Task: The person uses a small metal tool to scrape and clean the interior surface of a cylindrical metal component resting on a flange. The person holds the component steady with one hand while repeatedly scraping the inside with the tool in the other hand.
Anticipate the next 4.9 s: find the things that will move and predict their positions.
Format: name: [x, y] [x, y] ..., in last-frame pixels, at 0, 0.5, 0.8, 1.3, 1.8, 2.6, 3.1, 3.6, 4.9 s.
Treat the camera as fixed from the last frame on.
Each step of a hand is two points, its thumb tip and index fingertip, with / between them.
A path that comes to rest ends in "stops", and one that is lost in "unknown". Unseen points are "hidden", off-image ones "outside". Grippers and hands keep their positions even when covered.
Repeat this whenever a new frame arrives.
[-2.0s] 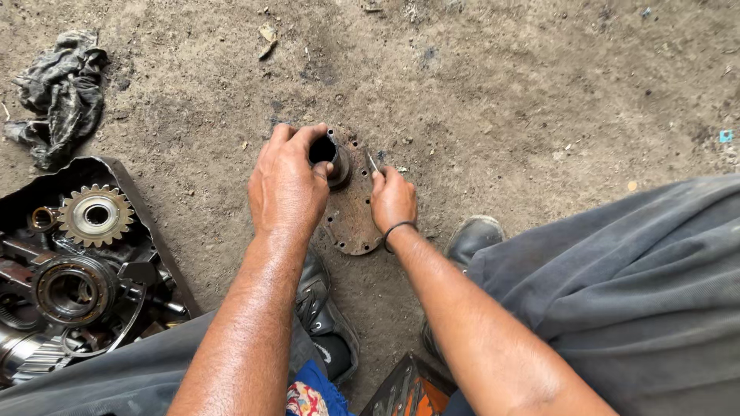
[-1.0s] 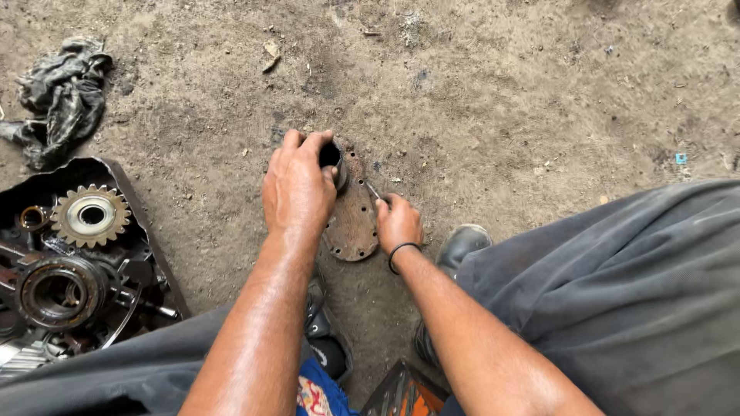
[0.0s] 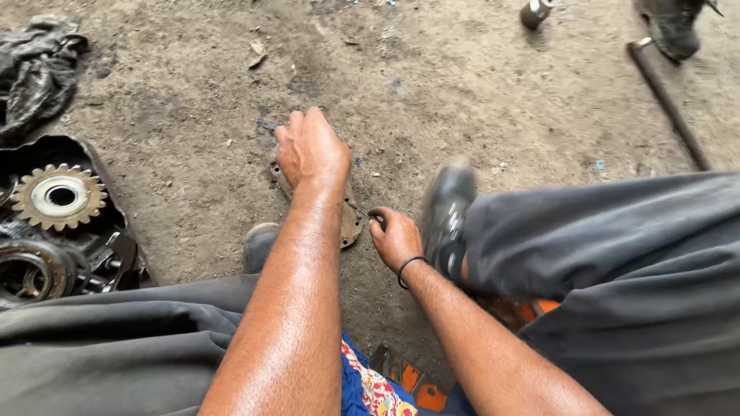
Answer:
small metal scraper blade: [375, 216] [371, 194] [357, 238] [368, 203] [366, 186] [348, 177] [338, 171] stops
left hand: [326, 146]/[318, 125] [347, 154]/[330, 123] [327, 140]/[323, 117] [330, 150]/[325, 122] [342, 151]/[326, 122] [344, 141]/[334, 120] [343, 142]/[330, 108] [353, 150]/[335, 120] [341, 146]/[324, 121]
right hand: [373, 221]/[373, 213] [369, 198]/[367, 191] [362, 243]/[354, 236] [369, 206]/[366, 201] [366, 189]/[366, 180] [350, 184]/[345, 172] [342, 173]/[332, 176] [342, 180]/[332, 182] [344, 177]/[337, 182]

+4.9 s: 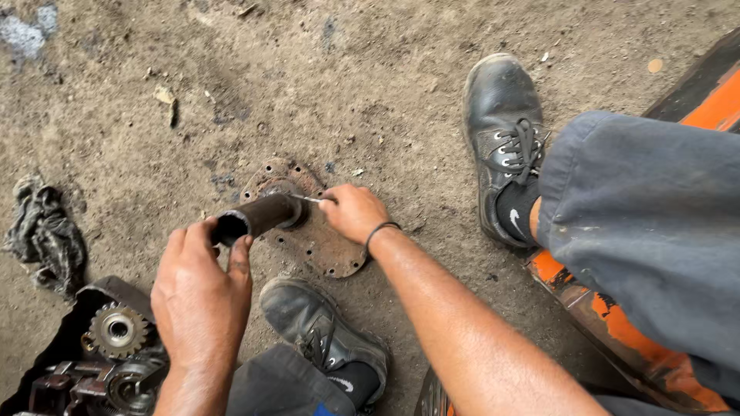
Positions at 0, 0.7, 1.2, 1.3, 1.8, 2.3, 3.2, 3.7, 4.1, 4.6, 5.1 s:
small metal scraper blade: [316, 200] [337, 179] [334, 197] [333, 187] [337, 204] [334, 205] [340, 201] [333, 189] [322, 194] [332, 195] [308, 201]
right hand: [319, 204]/[323, 203] [346, 189]/[347, 189] [336, 195]/[339, 189] [339, 193]/[343, 192] [339, 204]/[343, 201] [341, 211]/[342, 211] [348, 207]/[354, 210] [346, 195]/[346, 186] [332, 204]/[328, 192] [336, 204]/[328, 191] [312, 212]/[298, 198]

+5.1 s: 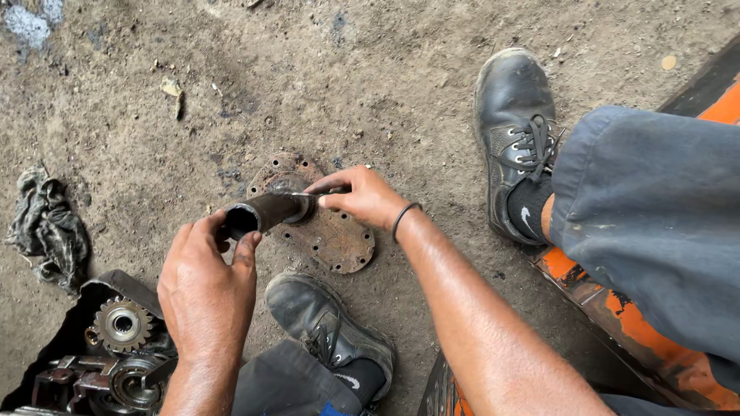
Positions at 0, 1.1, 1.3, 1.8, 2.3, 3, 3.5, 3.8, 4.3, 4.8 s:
small metal scraper blade: [317, 194] [296, 235] [311, 224] [314, 207] [322, 201] [303, 184] [316, 176] [311, 179] [320, 180] [332, 186]
right hand: [321, 206]/[307, 191] [301, 253]/[292, 247] [313, 239]/[311, 230] [317, 222]/[310, 213] [330, 199]/[322, 193] [313, 188]/[306, 182] [316, 188]/[309, 183] [315, 187]/[309, 181] [323, 189]/[320, 182] [334, 194]/[332, 183]

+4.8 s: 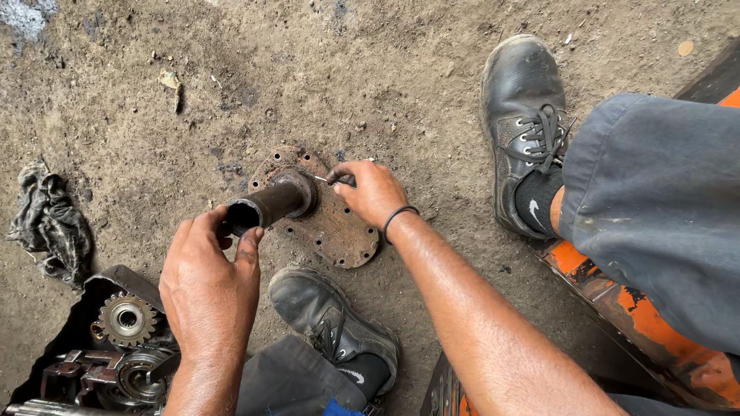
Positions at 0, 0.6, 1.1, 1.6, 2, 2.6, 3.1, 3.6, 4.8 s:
small metal scraper blade: [332, 180] [346, 179] [333, 169] [354, 207] [331, 213] [348, 180] [355, 181] [367, 164] [335, 170]
right hand: [334, 189]/[332, 176] [344, 187]/[340, 172] [341, 179]/[337, 165] [354, 215]/[349, 204] [330, 220]/[329, 213] [349, 189]/[344, 176] [361, 186]/[358, 176] [369, 170]/[367, 162] [341, 174]/[339, 162]

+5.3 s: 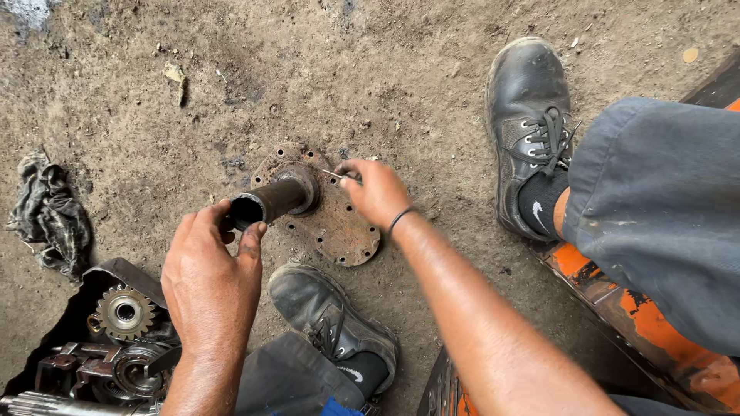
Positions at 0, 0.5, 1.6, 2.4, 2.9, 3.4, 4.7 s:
small metal scraper blade: [341, 176] [331, 174] [346, 171] [347, 173] [343, 173] [348, 178] [337, 159]
right hand: [341, 182]/[339, 171] [338, 181]/[336, 166] [350, 177]/[351, 165] [352, 179]/[356, 165] [353, 178]/[354, 173] [352, 186]/[353, 182] [332, 165]/[343, 152]

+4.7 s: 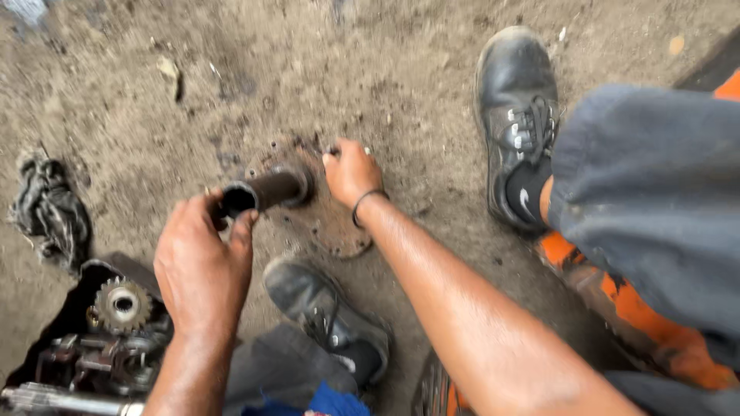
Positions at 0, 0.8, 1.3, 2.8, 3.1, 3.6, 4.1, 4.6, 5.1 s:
small metal scraper blade: [330, 153] [335, 188] [327, 163] [347, 150] [345, 188] [330, 185] [329, 184] [334, 186] [331, 191]
right hand: [325, 159]/[336, 146] [337, 199]/[342, 188] [326, 169]/[327, 166] [335, 144]/[344, 136] [352, 201]/[354, 191] [331, 189]/[338, 177] [335, 197]/[335, 189] [333, 189]/[337, 175] [334, 199]/[340, 184]

